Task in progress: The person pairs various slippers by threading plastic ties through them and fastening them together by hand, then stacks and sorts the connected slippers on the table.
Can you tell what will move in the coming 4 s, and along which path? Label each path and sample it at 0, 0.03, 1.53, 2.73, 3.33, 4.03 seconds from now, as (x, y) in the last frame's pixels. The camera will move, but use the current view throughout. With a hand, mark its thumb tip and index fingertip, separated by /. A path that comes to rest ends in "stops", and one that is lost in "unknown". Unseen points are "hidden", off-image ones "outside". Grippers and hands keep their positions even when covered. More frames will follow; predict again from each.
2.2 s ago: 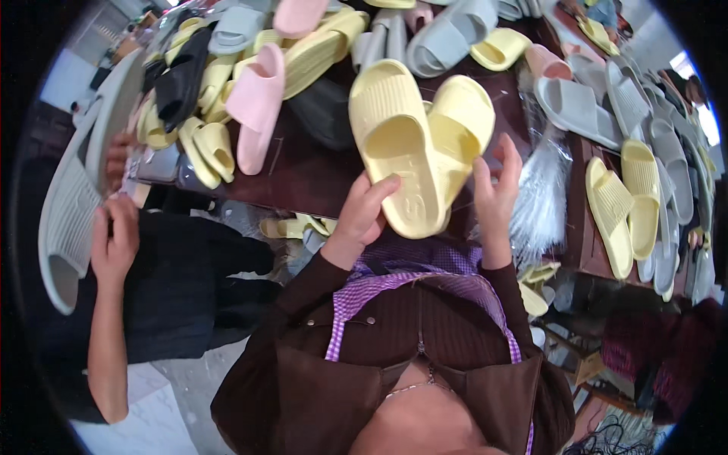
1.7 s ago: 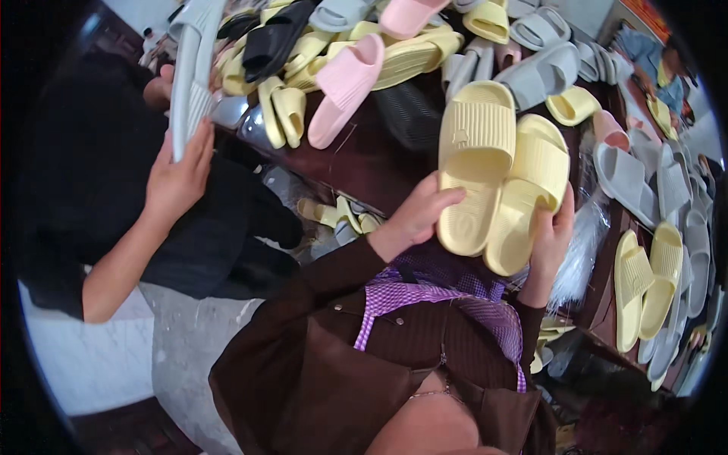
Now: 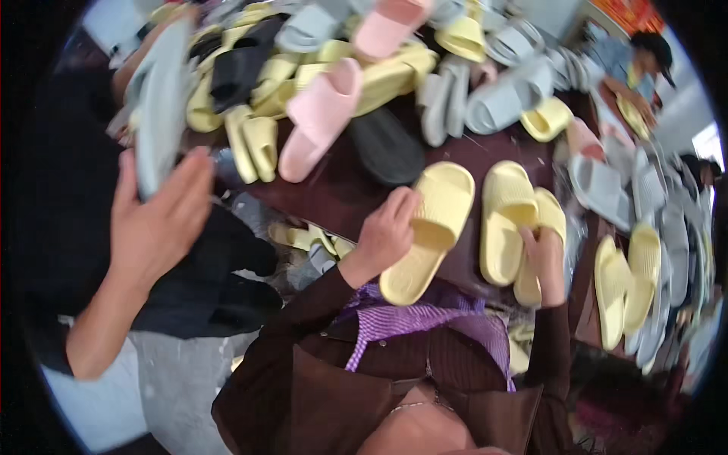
yellow slipper: (429, 232) (422, 234) (342, 184) stops
yellow slipper: (541, 245) (539, 245) (503, 213) stops
yellow slipper: (506, 222) (506, 222) (469, 185) (454, 196) stops
left hand: (399, 219)/(408, 190) (395, 223)/(405, 194) (323, 190)/(330, 165) (480, 204)/(491, 179) (490, 267)/(502, 256) (510, 325)/(520, 324)
right hand: (522, 227)/(532, 234) (524, 228)/(534, 237) (498, 199)/(501, 199) (537, 297)/(542, 290) (477, 324)/(478, 318) (515, 378)/(514, 376)

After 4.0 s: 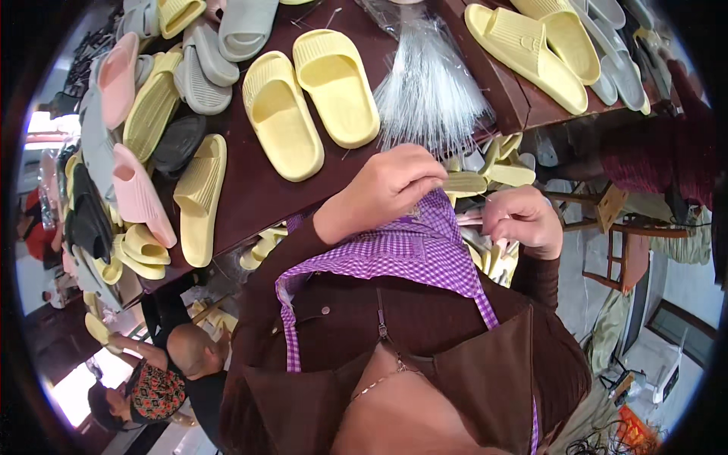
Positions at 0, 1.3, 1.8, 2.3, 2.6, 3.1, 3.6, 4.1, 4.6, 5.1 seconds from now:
yellow slipper: (282, 116) (282, 116) (282, 116) (282, 116) (282, 116) (282, 116) (282, 116) (285, 124) (297, 130) (299, 129)
thin clear plastic tie: hidden hidden hidden hidden hidden (316, 13) (314, 24) (312, 37) (292, 52) (305, 43)
left hand: (434, 184)/(442, 175) (352, 129)/(345, 137) (337, 99)/(331, 100) (354, 104)/(350, 104) (360, 98)/(357, 97) (358, 88)/(354, 90) (340, 102)/(335, 104) (291, 93)/(292, 93) (311, 109)/(312, 109) (307, 111)/(310, 108)
right hand: (488, 237)/(488, 234) (372, 82)/(342, 74) (375, 37)/(364, 31) (330, 21)/(333, 19) (325, 30)/(331, 26) (324, 17)/(324, 13) (332, 17)/(330, 12) (313, 28)/(312, 30) (298, 50)/(296, 52) (311, 46)/(309, 45)

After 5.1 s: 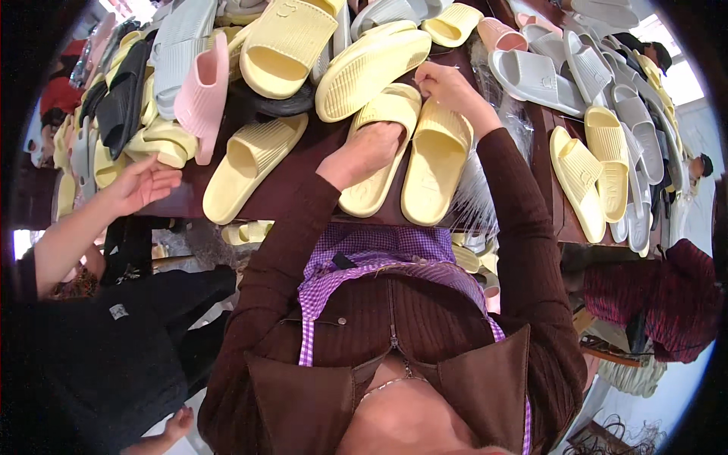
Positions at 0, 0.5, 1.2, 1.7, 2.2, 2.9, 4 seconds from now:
thin clear plastic tie: (419, 80) (422, 70) (433, 72) (431, 74) (429, 79) (426, 82) (457, 76)
left hand: (395, 139)/(396, 137) (422, 81)/(426, 79) (426, 72)/(432, 73) (423, 75)/(427, 78) (422, 76)/(427, 84) (420, 79)/(421, 85) (389, 60)/(391, 47)
right hand: (422, 86)/(420, 83) (429, 69)/(428, 65) (438, 80)/(436, 74) (438, 80)/(439, 75) (437, 83)/(438, 78) (433, 87)/(434, 83) (466, 75)/(464, 62)

